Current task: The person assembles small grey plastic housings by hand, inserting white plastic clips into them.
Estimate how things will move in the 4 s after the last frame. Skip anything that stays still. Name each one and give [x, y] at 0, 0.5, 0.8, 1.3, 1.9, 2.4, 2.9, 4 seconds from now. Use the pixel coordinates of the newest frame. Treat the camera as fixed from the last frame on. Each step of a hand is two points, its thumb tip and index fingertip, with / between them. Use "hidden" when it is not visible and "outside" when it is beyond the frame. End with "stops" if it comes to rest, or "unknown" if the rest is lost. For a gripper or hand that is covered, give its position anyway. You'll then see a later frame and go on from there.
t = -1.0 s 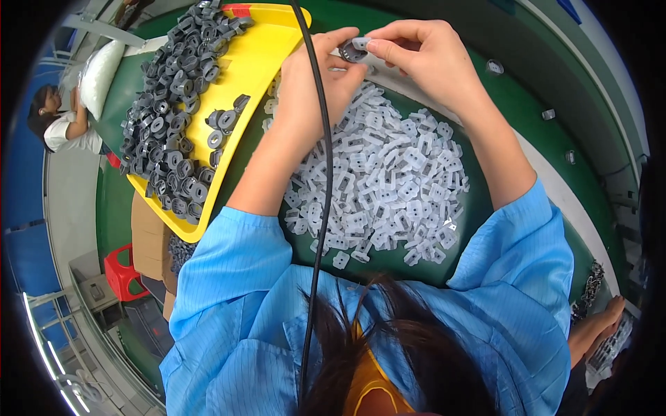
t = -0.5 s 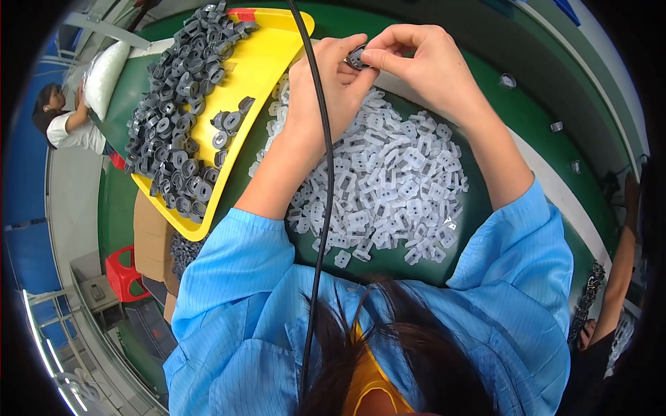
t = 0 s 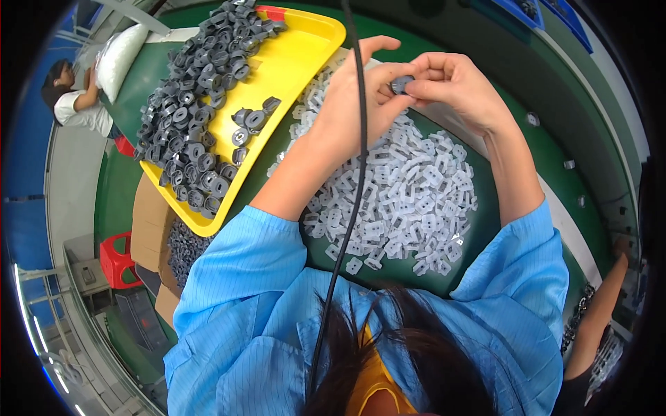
grey plastic housing: [402, 84] [464, 58] [461, 60] [461, 59] [485, 79] stops
handful of grey plastic housings: hidden hidden hidden [269, 49] [362, 64] [369, 66] [359, 64] [376, 71]
left hand: [406, 97]/[412, 70] outside outside/[245, 3] [295, 52]/[277, 42] [362, 54]/[368, 46] [383, 61]/[377, 53] [374, 61]/[371, 52] [385, 58]/[394, 59]
right hand: [407, 84]/[401, 80] [463, 66]/[464, 63] [461, 71]/[462, 66] [457, 60]/[460, 56] [399, 90]/[393, 76] [415, 88]/[418, 84] [402, 90]/[404, 83] [406, 80]/[404, 71]

